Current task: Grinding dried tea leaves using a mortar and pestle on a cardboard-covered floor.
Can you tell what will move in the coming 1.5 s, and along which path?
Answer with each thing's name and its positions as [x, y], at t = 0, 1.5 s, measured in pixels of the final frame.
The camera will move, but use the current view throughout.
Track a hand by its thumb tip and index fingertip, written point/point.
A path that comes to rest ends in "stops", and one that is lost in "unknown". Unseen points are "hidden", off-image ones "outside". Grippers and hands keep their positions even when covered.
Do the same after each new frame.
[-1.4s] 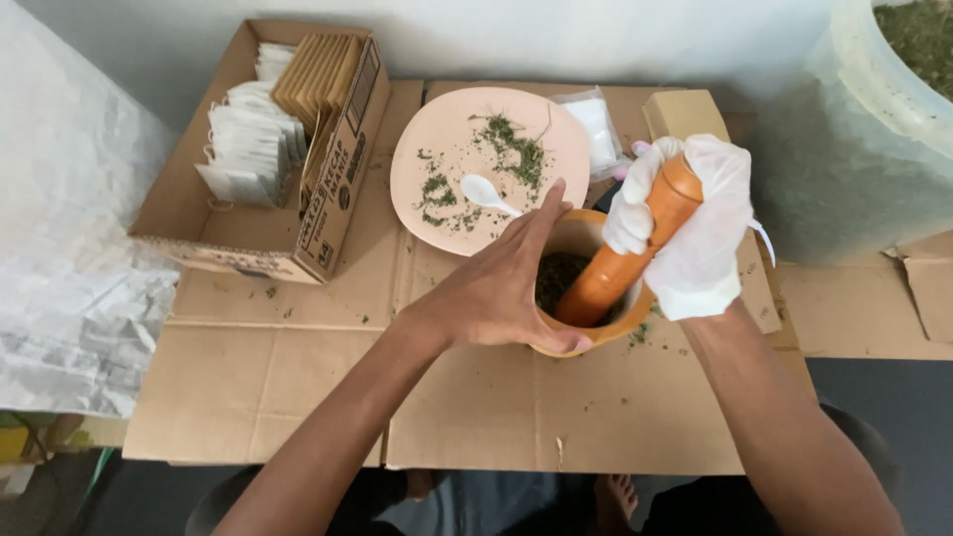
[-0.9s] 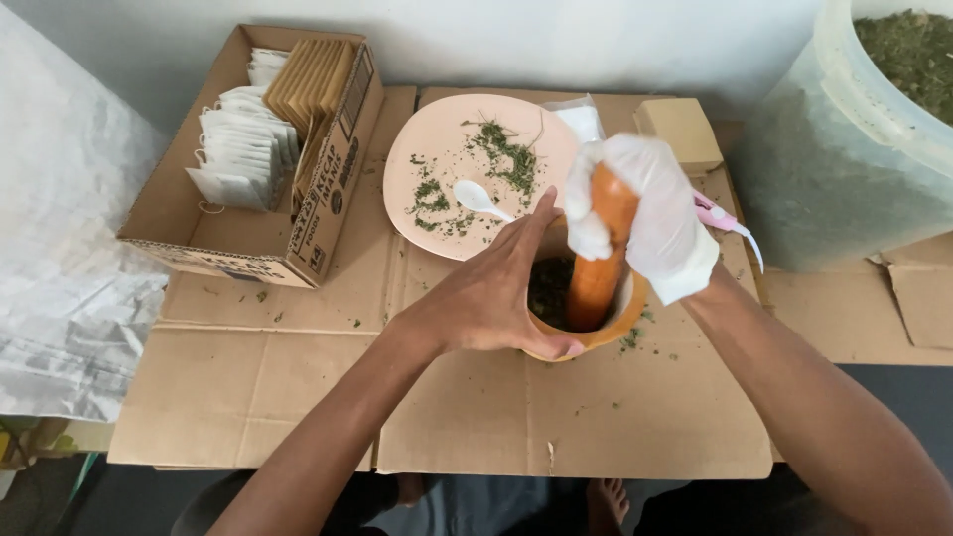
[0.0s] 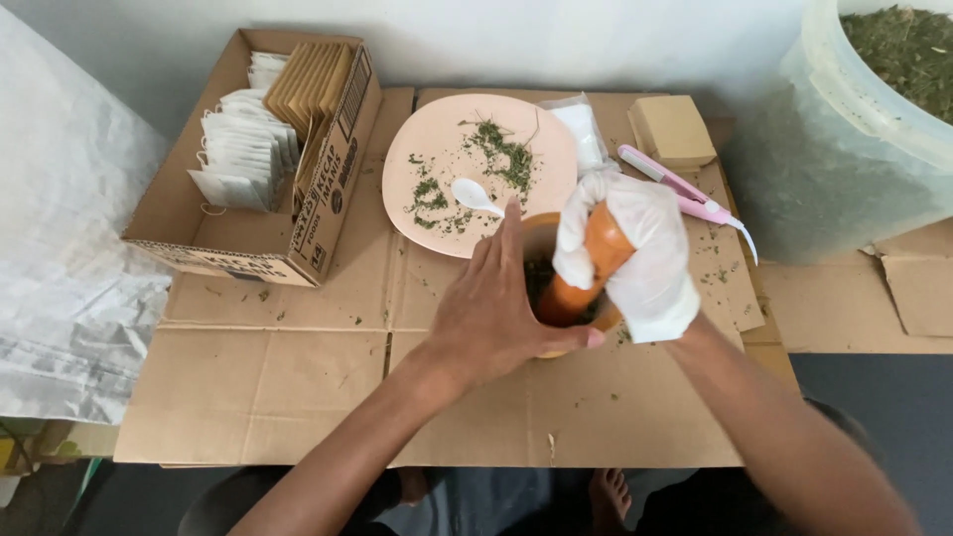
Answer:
orange wooden pestle: [585, 265] [627, 222]
left hand: [604, 345]/[507, 201] [627, 333]/[529, 185]
right hand: [683, 149]/[628, 198] [742, 87]/[656, 149]

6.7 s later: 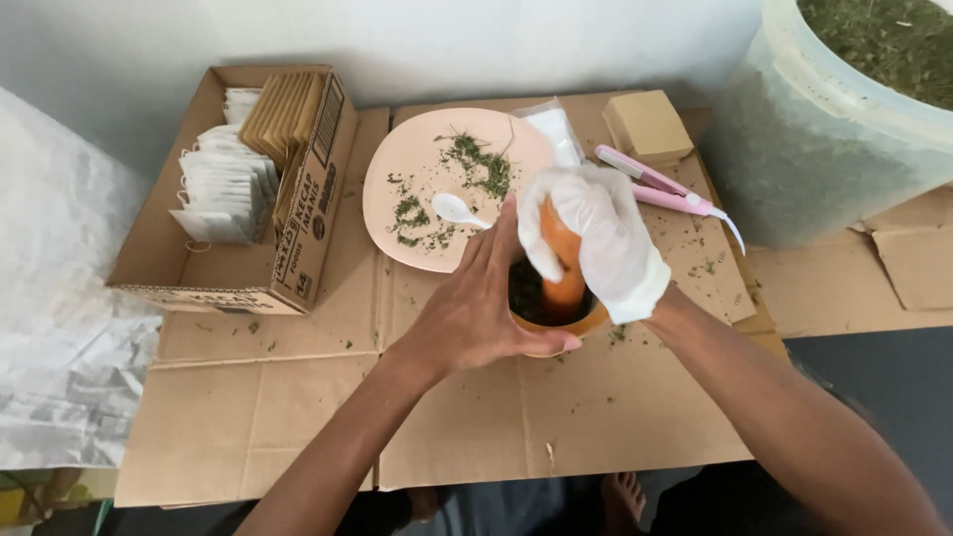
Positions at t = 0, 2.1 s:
left hand: [586, 358]/[504, 198] [592, 347]/[528, 218]

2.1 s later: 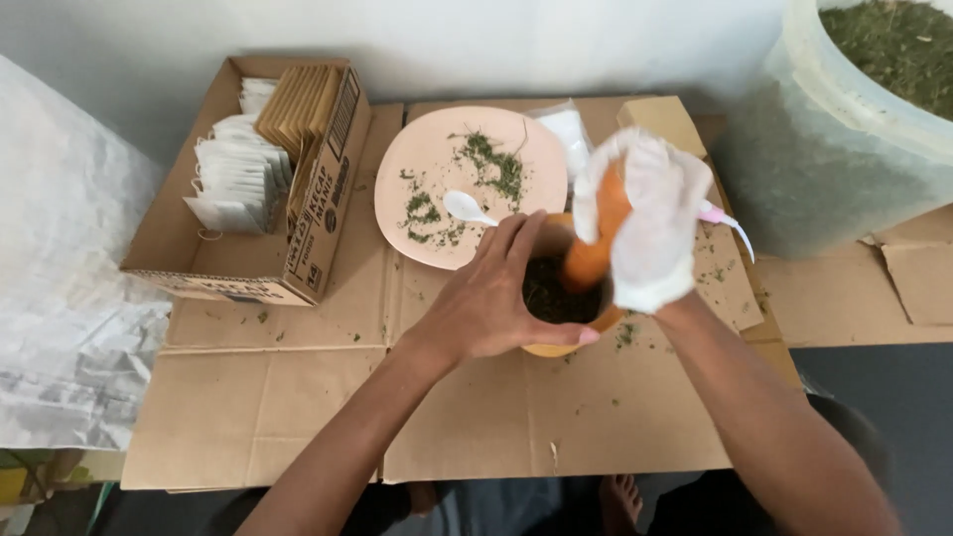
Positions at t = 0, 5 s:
left hand: [603, 350]/[540, 221] [575, 360]/[533, 202]

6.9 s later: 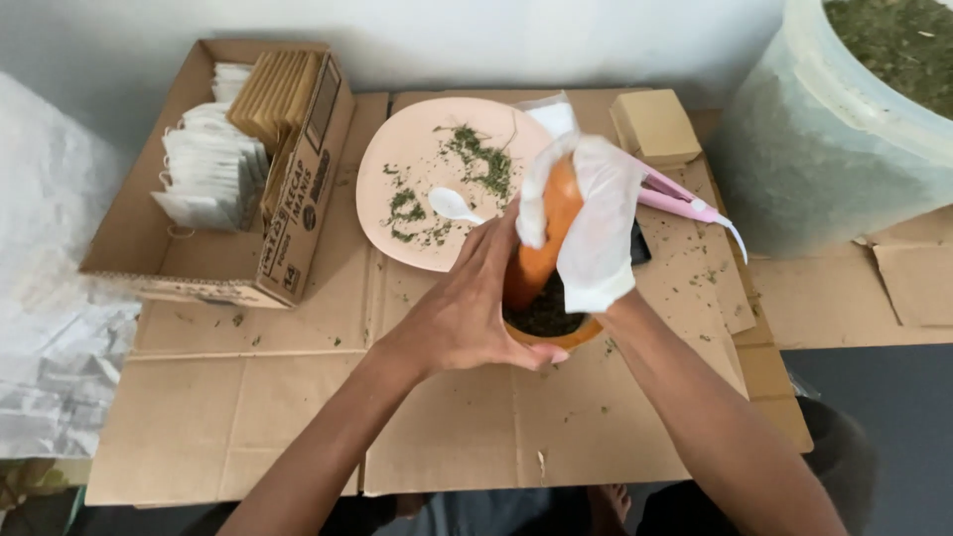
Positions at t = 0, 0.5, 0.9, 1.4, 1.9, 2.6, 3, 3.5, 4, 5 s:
orange wooden pestle: [543, 235] [520, 238] [581, 231] [589, 223] [586, 233] [544, 261] [553, 232] [555, 255] [583, 243] [608, 252]
left hand: [567, 367]/[520, 197] [566, 368]/[528, 215] [597, 368]/[514, 207] [576, 365]/[550, 206] [596, 358]/[538, 199] [575, 354]/[526, 189] [573, 358]/[516, 181] [572, 358]/[518, 180] [574, 360]/[520, 179] [570, 367]/[521, 189]
right hand: [571, 155]/[530, 202] [558, 168]/[519, 216] [609, 155]/[565, 208] [614, 164]/[570, 217] [610, 151]/[576, 203] [593, 170]/[555, 216] [606, 144]/[563, 189] [622, 174]/[576, 212] [631, 144]/[579, 201] [664, 160]/[625, 202]

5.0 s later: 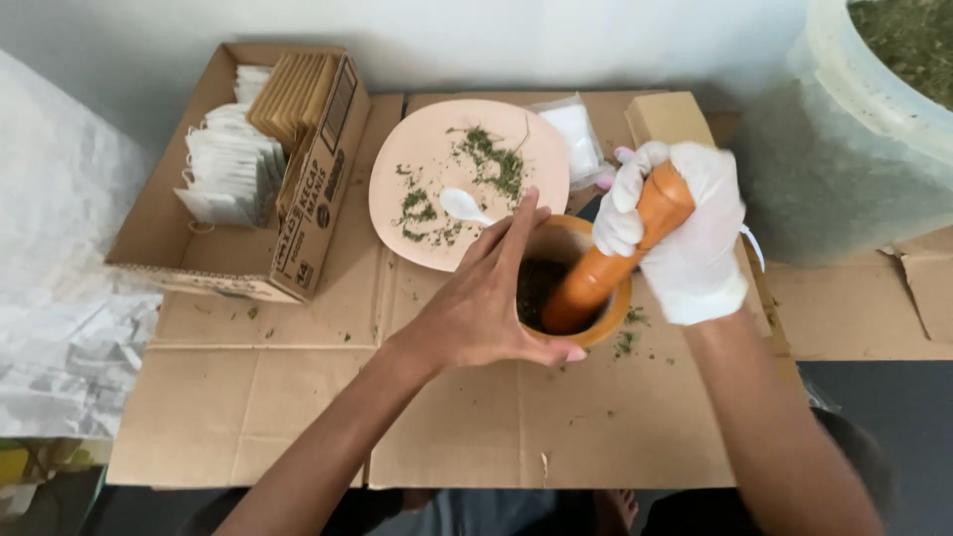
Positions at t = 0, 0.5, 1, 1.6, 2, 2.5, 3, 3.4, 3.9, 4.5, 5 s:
orange wooden pestle: [616, 250] [599, 238] [541, 266] [620, 262] [636, 263] [578, 247] [611, 292] [630, 298] [598, 251] [584, 274] [612, 250]
left hand: [578, 365]/[530, 187] [582, 363]/[535, 183] [590, 368]/[553, 243] [581, 365]/[536, 188] [583, 363]/[541, 192] stops
right hand: [674, 157]/[634, 199] [635, 145]/[598, 190] [495, 246]/[504, 274] [645, 213]/[619, 252] [722, 218]/[711, 244] [585, 161]/[616, 190] [574, 332]/[611, 347] [677, 327]/[676, 347] [620, 176]/[636, 233] [575, 250]/[565, 275] [674, 176]/[658, 214]

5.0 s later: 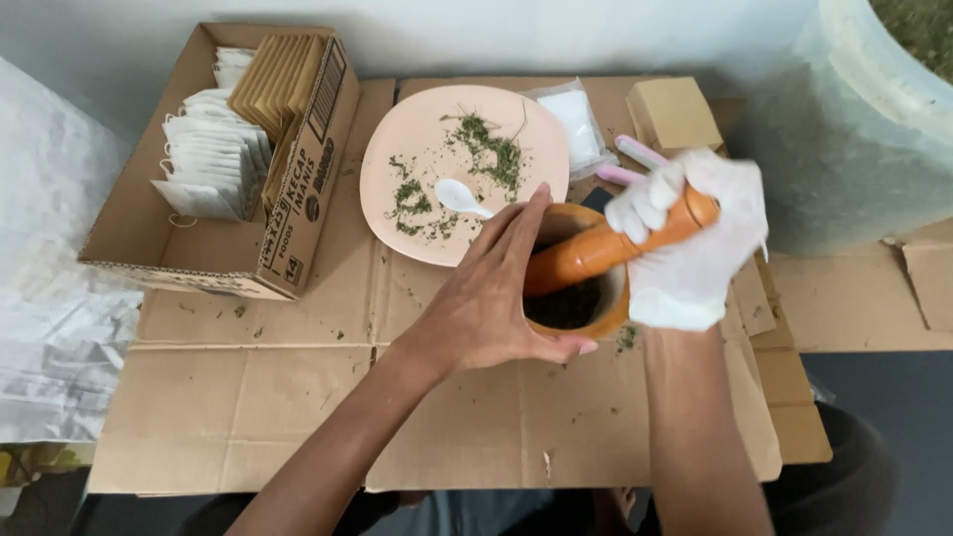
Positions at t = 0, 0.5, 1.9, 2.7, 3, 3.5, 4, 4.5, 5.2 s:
orange wooden pestle: [619, 241] [545, 265] [521, 243] [623, 235] [606, 236] [581, 214] [598, 204] [589, 205] [579, 269]
left hand: [588, 355]/[541, 183] [595, 356]/[542, 225] [589, 357]/[540, 226] [585, 356]/[537, 185] [591, 355]/[538, 186] [596, 353]/[542, 196] [596, 356]/[542, 187] [594, 354]/[541, 185] [582, 353]/[544, 192]
right hand: [687, 162]/[669, 203] [479, 237]/[505, 269] [470, 212]/[475, 240] [703, 168]/[673, 210] [640, 115]/[631, 164] [543, 140]/[563, 198] [591, 97]/[588, 158] [612, 83]/[605, 135] [603, 212]/[586, 222]

